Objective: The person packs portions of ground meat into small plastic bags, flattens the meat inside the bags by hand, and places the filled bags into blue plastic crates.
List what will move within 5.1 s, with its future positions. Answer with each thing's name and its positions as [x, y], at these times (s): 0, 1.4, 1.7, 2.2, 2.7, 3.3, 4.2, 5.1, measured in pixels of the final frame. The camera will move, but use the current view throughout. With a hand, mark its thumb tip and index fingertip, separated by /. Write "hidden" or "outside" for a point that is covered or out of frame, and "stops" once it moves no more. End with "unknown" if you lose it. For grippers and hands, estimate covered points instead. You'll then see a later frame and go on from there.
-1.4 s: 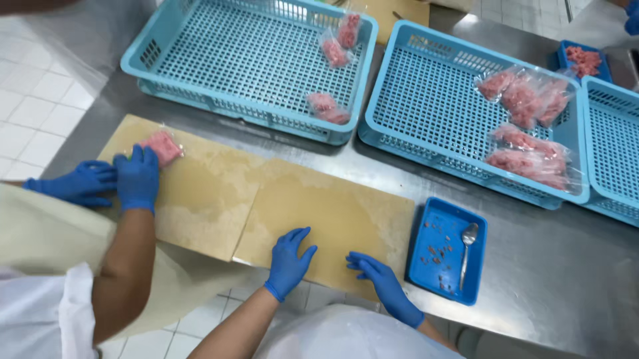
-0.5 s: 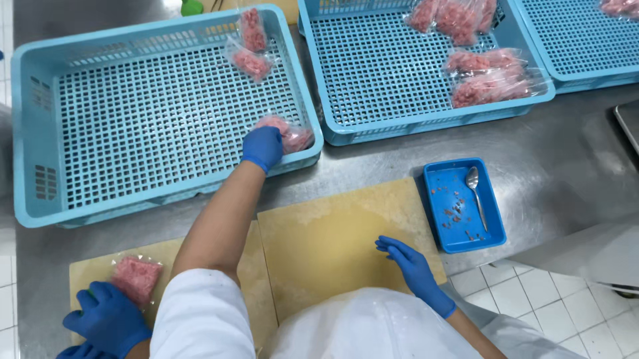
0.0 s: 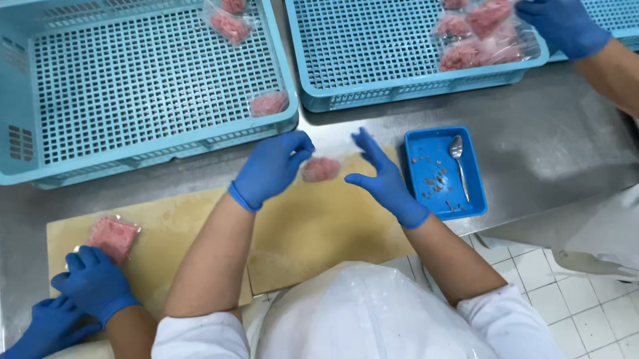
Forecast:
small plastic bag of ground meat: [321, 170] [338, 189] [338, 203] [332, 206] [335, 209] [334, 212] [334, 216] [346, 209]
left hand: [307, 145]/[308, 145] [330, 216]/[335, 214] [328, 220]/[331, 218] [331, 211]/[332, 214] [323, 211]/[322, 210] [324, 216]/[322, 217] [323, 214]/[321, 215] [338, 196]/[336, 192]
right hand: [342, 173]/[363, 126] [359, 204]/[356, 204] [354, 216]/[351, 216] [323, 192]/[313, 175] [306, 183]/[301, 157] [306, 197]/[299, 172] [313, 192]/[306, 167] [360, 186]/[363, 177]

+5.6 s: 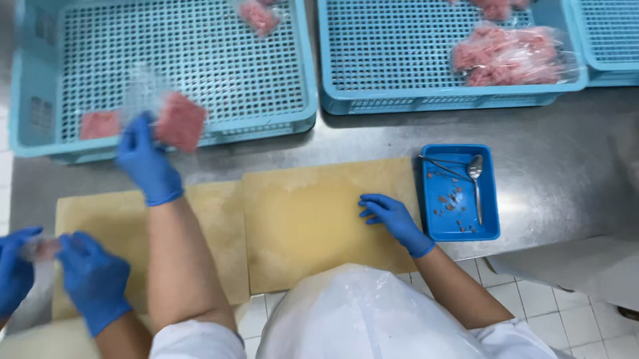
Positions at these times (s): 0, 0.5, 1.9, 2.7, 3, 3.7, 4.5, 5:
small plastic bag of ground meat: [179, 121] [129, 118] stops
small plastic bag of ground meat: [258, 17] [258, 17] [283, 41] [352, 232] [349, 232] [350, 206] [351, 217] [350, 211]
right hand: [366, 203]/[362, 196] [485, 93]/[491, 83] [383, 131]/[379, 119] [357, 228]/[353, 216] [357, 227]/[351, 219] [363, 217]/[357, 213] [356, 262]/[347, 241] [355, 247]/[345, 236]

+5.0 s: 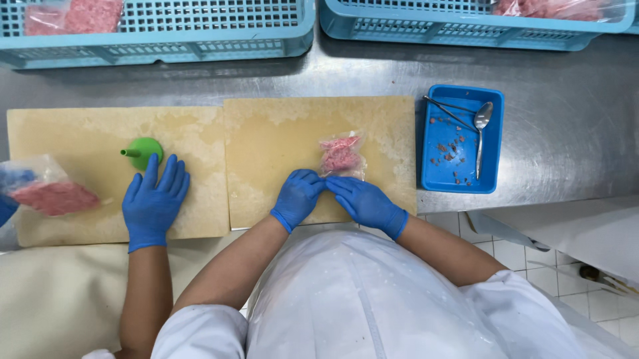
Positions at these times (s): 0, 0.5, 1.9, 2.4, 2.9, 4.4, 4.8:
small plastic bag of ground meat: [340, 156] [338, 153] hidden [328, 177] [331, 172] [336, 158] [328, 153]
left hand: [323, 185]/[327, 187] [327, 189]/[331, 190] [320, 171]/[315, 174] [318, 170]/[314, 174] [320, 170]/[315, 170] [314, 175]/[312, 176] [319, 173]/[315, 173]
right hand: [342, 193]/[333, 181] [346, 196]/[337, 182] [309, 142]/[300, 116] [301, 135]/[299, 104] [300, 135]/[300, 105] [301, 144]/[298, 116] [340, 183]/[340, 145]

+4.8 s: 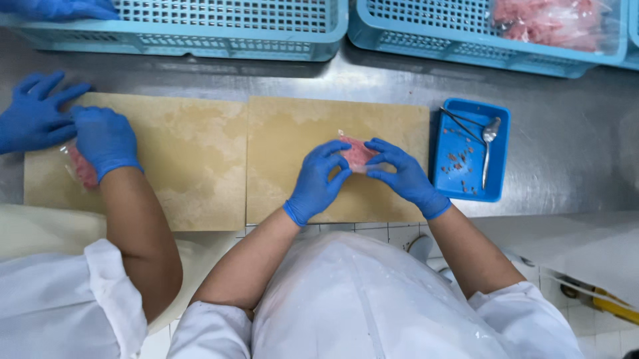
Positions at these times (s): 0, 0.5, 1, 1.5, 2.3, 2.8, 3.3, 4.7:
metal tweezers: [462, 123] [462, 123] [462, 123] [470, 124] [478, 174] [405, 176] [373, 174] [371, 175]
left hand: [348, 174]/[344, 173] [345, 172]/[357, 160] [359, 184]/[367, 162] [356, 178]/[361, 172] [369, 162]/[368, 162] [371, 169]/[366, 160] [341, 183]/[338, 160] [342, 184]/[337, 160]
right hand: [363, 185]/[366, 149] [388, 155]/[387, 153] [376, 169]/[383, 146] [465, 134]/[466, 125] [476, 184]/[478, 167] [422, 185]/[416, 175] [386, 179]/[384, 174] [386, 182]/[378, 176]

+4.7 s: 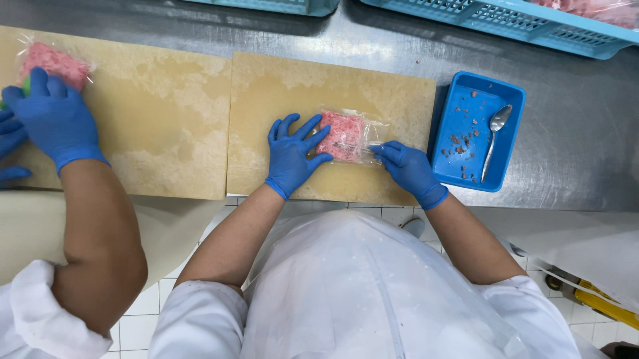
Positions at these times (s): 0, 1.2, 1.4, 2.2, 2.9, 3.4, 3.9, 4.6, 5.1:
small plastic bag of ground meat: [342, 137] [341, 137] [342, 138] [361, 109] [279, 66] outside hidden hidden hidden
metal tweezers: [365, 149] [373, 148] [381, 153] [463, 125] [476, 135] stops
light blue perforated plastic crate: [265, 5] [265, 5] [265, 5] [265, 5] [265, 5] [265, 5] outside outside outside
left hand: [331, 157]/[328, 129] [330, 158]/[327, 131] [330, 158]/[327, 130] [361, 131]/[364, 131] [262, 33]/[257, 31] outside outside outside outside
right hand: [380, 157]/[372, 150] [386, 157]/[380, 150] [395, 162]/[389, 155] [451, 142]/[473, 120] [346, 79]/[349, 53] [377, 106]/[371, 97] [411, 100]/[406, 90] outside outside

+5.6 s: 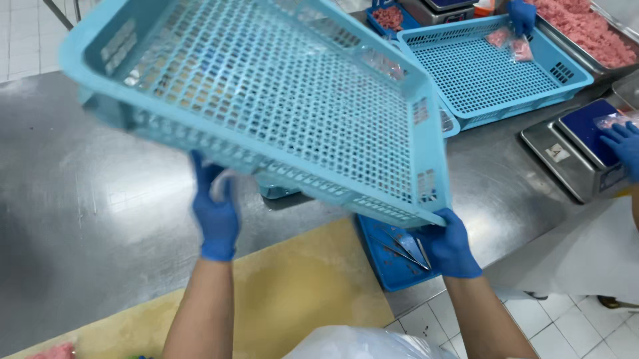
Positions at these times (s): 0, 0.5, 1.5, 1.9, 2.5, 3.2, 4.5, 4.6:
light blue perforated plastic crate: [275, 100] [457, 97] [319, 91] [303, 87] [331, 85] [337, 125] stops
light blue perforated plastic crate: [349, 125] [326, 120] [116, 201] [109, 198] [111, 184] [110, 205] stops
small plastic bag of ground meat: hidden hidden hidden hidden hidden [192, 201] [302, 301] [310, 305]
left hand: [215, 179]/[202, 159] [289, 183]/[294, 180] [72, 203]/[38, 183] [209, 145]/[205, 135] [236, 204]/[234, 195] [208, 203]/[197, 191] [290, 300]/[290, 278] [297, 304]/[298, 292]
right hand: [433, 209]/[427, 203] [510, 224]/[509, 202] [432, 168]/[436, 155] [415, 114]/[428, 101] [335, 142]/[328, 133] [347, 183]/[336, 163] [316, 291]/[313, 287] [322, 295]/[319, 291]

